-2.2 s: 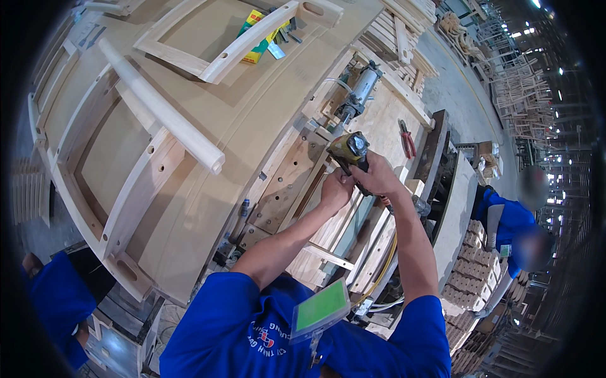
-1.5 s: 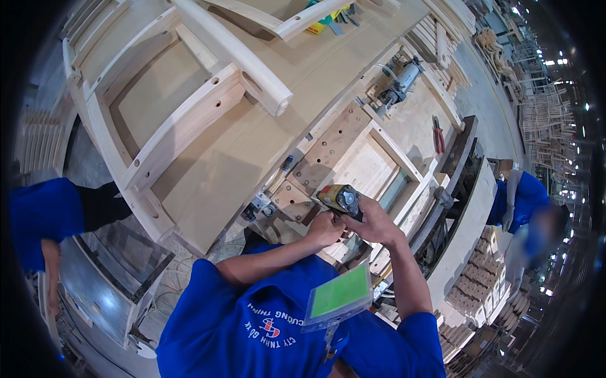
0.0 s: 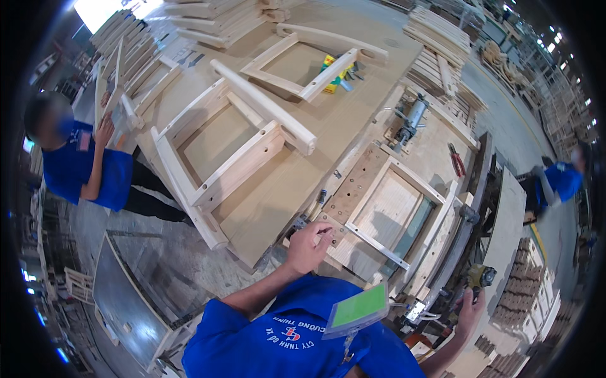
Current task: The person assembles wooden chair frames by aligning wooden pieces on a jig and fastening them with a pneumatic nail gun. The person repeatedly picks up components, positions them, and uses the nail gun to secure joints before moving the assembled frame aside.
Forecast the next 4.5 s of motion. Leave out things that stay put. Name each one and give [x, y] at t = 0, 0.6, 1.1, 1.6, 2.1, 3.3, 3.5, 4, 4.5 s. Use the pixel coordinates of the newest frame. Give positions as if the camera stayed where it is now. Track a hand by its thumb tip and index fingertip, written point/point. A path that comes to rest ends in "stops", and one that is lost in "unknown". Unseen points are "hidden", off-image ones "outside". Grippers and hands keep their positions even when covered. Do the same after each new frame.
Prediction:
yellow pneumatic nail gun: [476, 282] [477, 320] [471, 327] stops
wooden chair side frame: [393, 215] [393, 215] [393, 215] [393, 215] [411, 214] [254, 135] [210, 143] [201, 142] [133, 111]
left hand: [334, 238]/[332, 230] [362, 250]/[366, 238] [374, 254]/[379, 245] [375, 254]/[377, 246] [394, 256]/[392, 247] [179, 158]/[202, 169] [158, 180]/[174, 184] [152, 186]/[163, 186] [154, 200]/[169, 204]
right hand: [467, 292]/[470, 287] [467, 323]/[483, 321] [407, 316]/[406, 310] [418, 313]/[417, 309] [432, 268]/[435, 262] [406, 247]/[400, 240] [398, 240]/[394, 233] [379, 198]/[375, 193] [315, 77]/[317, 86]

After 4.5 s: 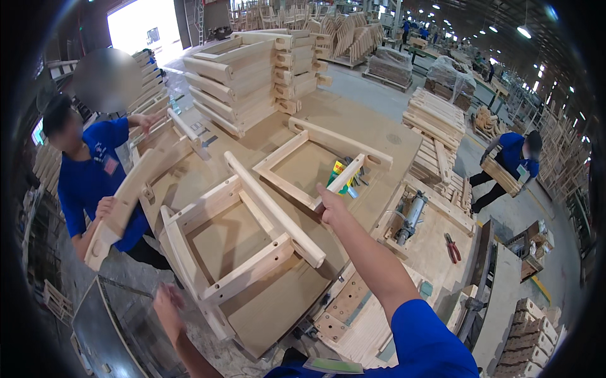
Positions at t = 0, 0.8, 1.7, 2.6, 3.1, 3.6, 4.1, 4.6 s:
wooden chair side frame: [317, 165] [436, 204] [441, 273] [430, 275] [464, 261] [423, 316] [400, 305] [387, 307]
left hand: [159, 283]/[172, 288] [222, 262]/[229, 263] [388, 283]/[387, 269] [376, 281]/[372, 270] [434, 308]/[437, 272] [405, 342]/[428, 340] [378, 338]/[386, 328] [365, 340]/[368, 330]
right hand: [318, 183]/[319, 190] [441, 269]/[447, 261] [450, 325]/[458, 313] [465, 332]/[449, 318] [495, 311]/[484, 292] [462, 318]/[453, 316] [431, 317]/[429, 311] [411, 321]/[424, 312]

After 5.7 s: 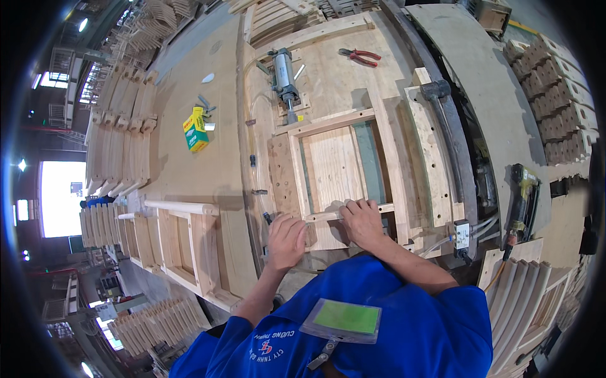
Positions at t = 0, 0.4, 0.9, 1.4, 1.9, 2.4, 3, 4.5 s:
black pneumatic nail gun: hidden hidden hidden hidden hidden [427, 235] [317, 132] [408, 238]
left hand: [304, 229]/[303, 222] [343, 198]/[344, 197] [344, 195]/[345, 194] [347, 194]/[342, 200] [355, 196]/[354, 199] [372, 213]/[374, 208] [319, 147]/[326, 151] [353, 191]/[353, 187]
right hand: [344, 219]/[344, 214] [387, 247]/[389, 238] [441, 307]/[443, 307] [451, 297]/[448, 305] [420, 326]/[431, 322] [422, 258]/[427, 239] [305, 114]/[308, 134] [417, 240]/[408, 236]

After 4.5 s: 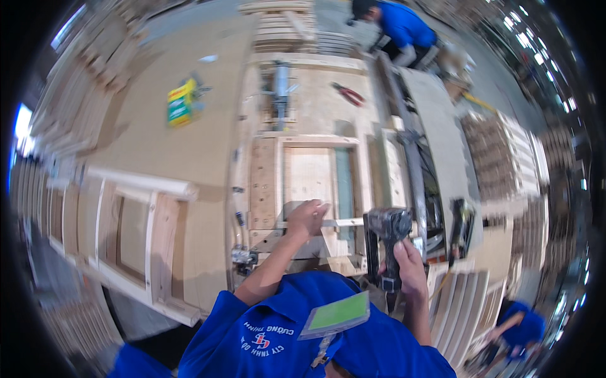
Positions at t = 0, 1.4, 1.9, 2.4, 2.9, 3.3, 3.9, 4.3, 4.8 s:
wooden chair side frame: [320, 182] [320, 182] [320, 182] [328, 170] [293, 109] [134, 197] [132, 242] [133, 231] [126, 242]
left hand: [326, 206]/[322, 204] [231, 245]/[225, 240] [263, 249]/[261, 243] [268, 239]/[265, 231] [349, 162]/[302, 121] [109, 234]/[108, 213] [96, 291]/[105, 279] [95, 269]/[111, 264] [115, 269]/[105, 269]
right hand: [397, 241]/[385, 240] [386, 323]/[396, 316] [359, 208]/[369, 194] [362, 192]/[375, 171] [325, 166]/[364, 122] [255, 272]/[229, 270] [324, 225]/[314, 203] [327, 229]/[320, 210] [345, 242]/[340, 224]

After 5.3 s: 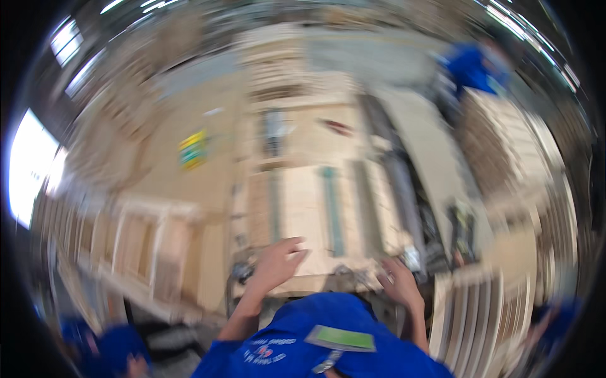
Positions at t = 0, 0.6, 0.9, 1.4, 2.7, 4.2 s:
wooden chair side frame: hidden [489, 313] [520, 323] [434, 189] [317, 211] [308, 207]
left hand: [304, 253]/[301, 240] [344, 262]/[343, 249] [352, 267]/[350, 255] [375, 261]/[388, 234] [316, 249]/[309, 244] [262, 248]/[259, 242]
right hand: [380, 276]/[383, 260] [493, 318]/[503, 317] [537, 299]/[540, 298] [501, 195]/[481, 190] [343, 201]/[358, 186] [310, 240]/[313, 223]

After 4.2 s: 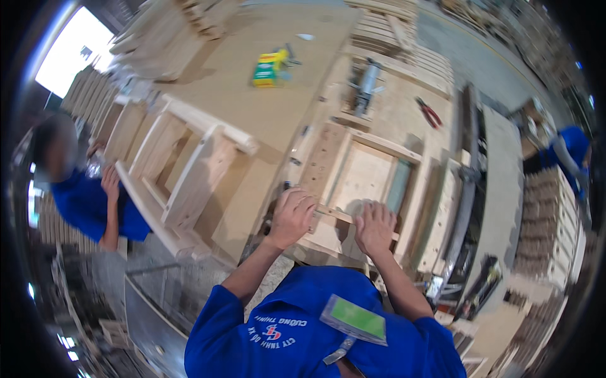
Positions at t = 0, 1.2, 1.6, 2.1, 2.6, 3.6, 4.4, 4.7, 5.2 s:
dark rubber mallet: [466, 191] [466, 191] [448, 187] [510, 215] [437, 256] [376, 100] [455, 165] [453, 189] [449, 184]
left hand: [312, 207]/[313, 200] [373, 209]/[366, 207] [372, 208]/[365, 207] [371, 207]/[364, 207] [372, 206]/[364, 208] [372, 208]/[366, 204] [374, 208]/[367, 206] [376, 208]/[367, 207] [384, 224]/[382, 221]
right hand: [359, 219]/[369, 204] [431, 273]/[444, 266] [432, 226]/[446, 218] [461, 265]/[448, 264] [406, 295]/[400, 297] [381, 158]/[382, 169] [447, 208]/[448, 214] [436, 226]/[444, 225] [484, 277]/[499, 279]

